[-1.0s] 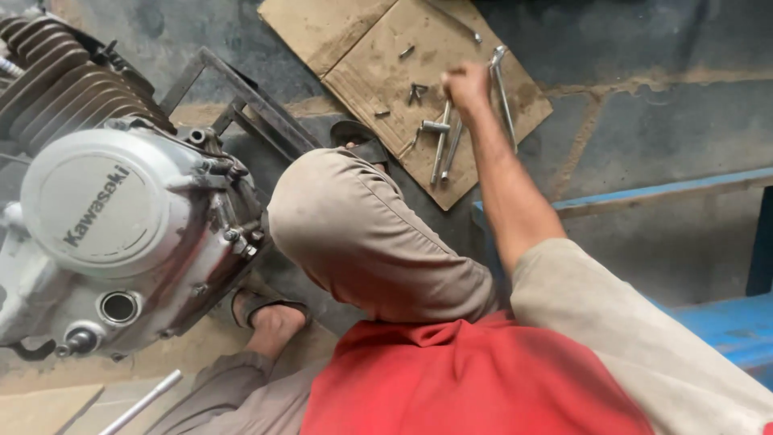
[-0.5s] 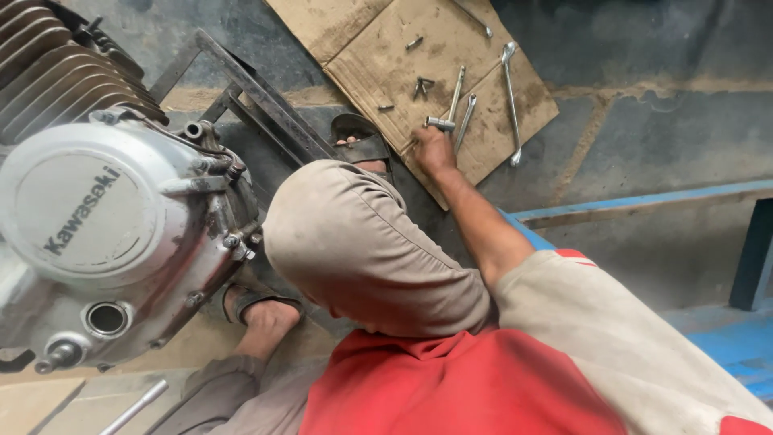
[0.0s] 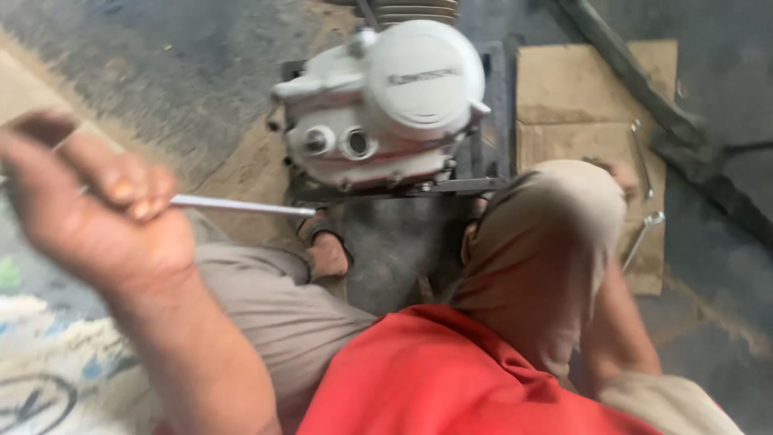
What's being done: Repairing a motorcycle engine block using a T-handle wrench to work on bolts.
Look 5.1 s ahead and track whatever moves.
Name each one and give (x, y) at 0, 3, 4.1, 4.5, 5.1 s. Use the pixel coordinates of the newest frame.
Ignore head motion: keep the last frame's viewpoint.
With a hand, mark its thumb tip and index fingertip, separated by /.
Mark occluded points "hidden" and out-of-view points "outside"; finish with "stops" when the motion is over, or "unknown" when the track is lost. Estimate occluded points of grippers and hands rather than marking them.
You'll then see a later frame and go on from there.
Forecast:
steel T-handle wrench: (181, 199) (156, 230) hidden hidden hidden
left hand: outside/(71, 161) (47, 182)/(66, 182) outside/(43, 254) outside/(13, 262) outside
right hand: (594, 158)/(594, 155) outside (236, 254)/(223, 254) (254, 258)/(235, 250) (247, 244)/(258, 238)

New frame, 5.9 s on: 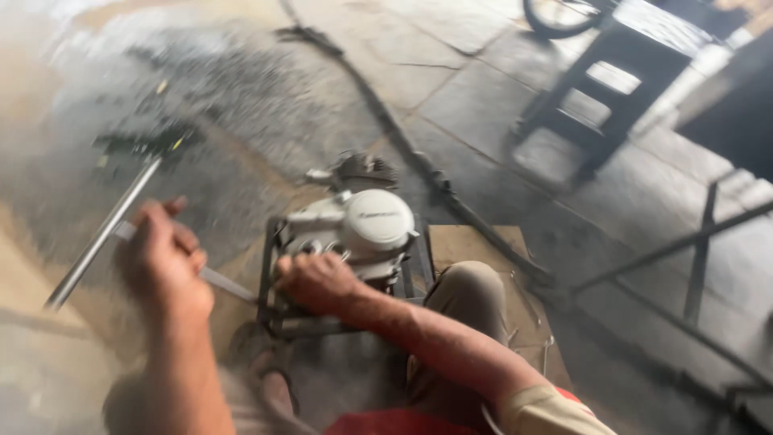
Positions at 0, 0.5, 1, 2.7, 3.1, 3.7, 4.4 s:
steel T-handle wrench: (169, 256) (184, 269) (181, 276) hidden hidden (197, 273) (105, 267)
small dark steel bolt: hidden (486, 332) (486, 332) (486, 332) hidden hidden (307, 237)
left hand: (148, 206)/(171, 213) (128, 215)/(164, 223) (127, 220)/(165, 226) unknown
right hand: (287, 275)/(299, 272) (297, 280)/(306, 281) (292, 285)/(304, 286) (507, 325)/(508, 322) (454, 315)/(452, 311) (520, 252)/(526, 246) (299, 240)/(293, 234)

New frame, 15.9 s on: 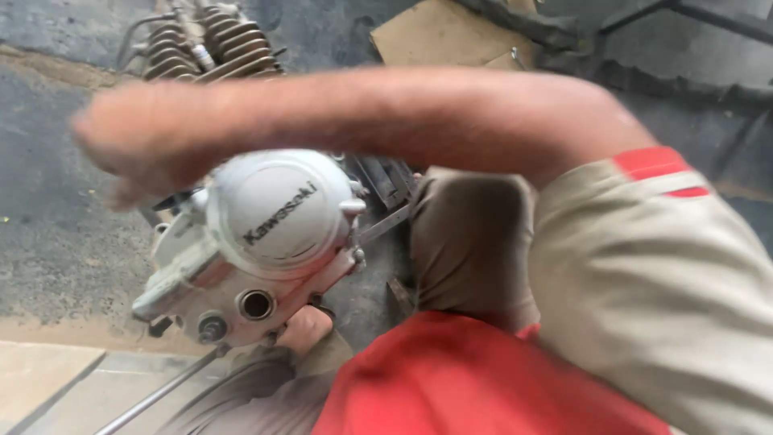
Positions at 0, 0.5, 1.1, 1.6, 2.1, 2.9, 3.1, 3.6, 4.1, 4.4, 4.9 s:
small dark steel bolt: hidden (433, 171) (306, 242) outside outside (26, 404) hidden hidden hidden hidden hidden
right hand: (124, 196)/(148, 180) (443, 155)/(438, 143) (408, 17)/(405, 14) (16, 391)/(4, 394) (40, 395)/(29, 397) (22, 382)/(49, 368) outside/(24, 353) outside outside outside outside

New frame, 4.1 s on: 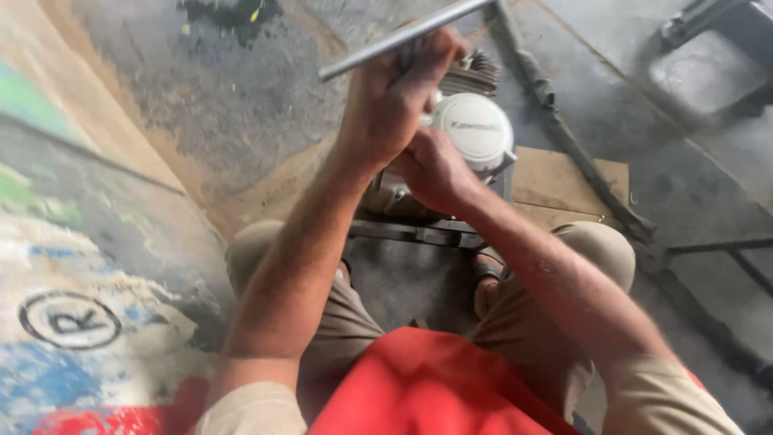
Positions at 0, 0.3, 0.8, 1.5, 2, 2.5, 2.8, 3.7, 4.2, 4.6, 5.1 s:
steel T-handle wrench: (411, 73) (419, 88) (418, 76) (415, 61) (425, 64) (421, 61) (433, 72) (425, 77) (424, 79) (428, 77) (415, 83)
left hand: (445, 49)/(456, 60) (444, 69)/(444, 71) (427, 70)/(432, 59) (445, 67)/(433, 63) (448, 76)/(438, 63) (457, 74)/(448, 56) (461, 79)/(449, 64) (451, 84)/(441, 83) (440, 79)/(442, 74) (448, 84)/(441, 83) (439, 89)/(441, 82)
right hand: (389, 161)/(387, 155) (395, 149)/(387, 142) (392, 148)/(378, 126) (382, 146)/(377, 138) (389, 141)/(385, 135) (394, 134)/(388, 116) (396, 136)/(395, 126) (389, 139)/(390, 129) (399, 140)/(402, 148) (399, 147)/(400, 153) (396, 149)/(388, 152)

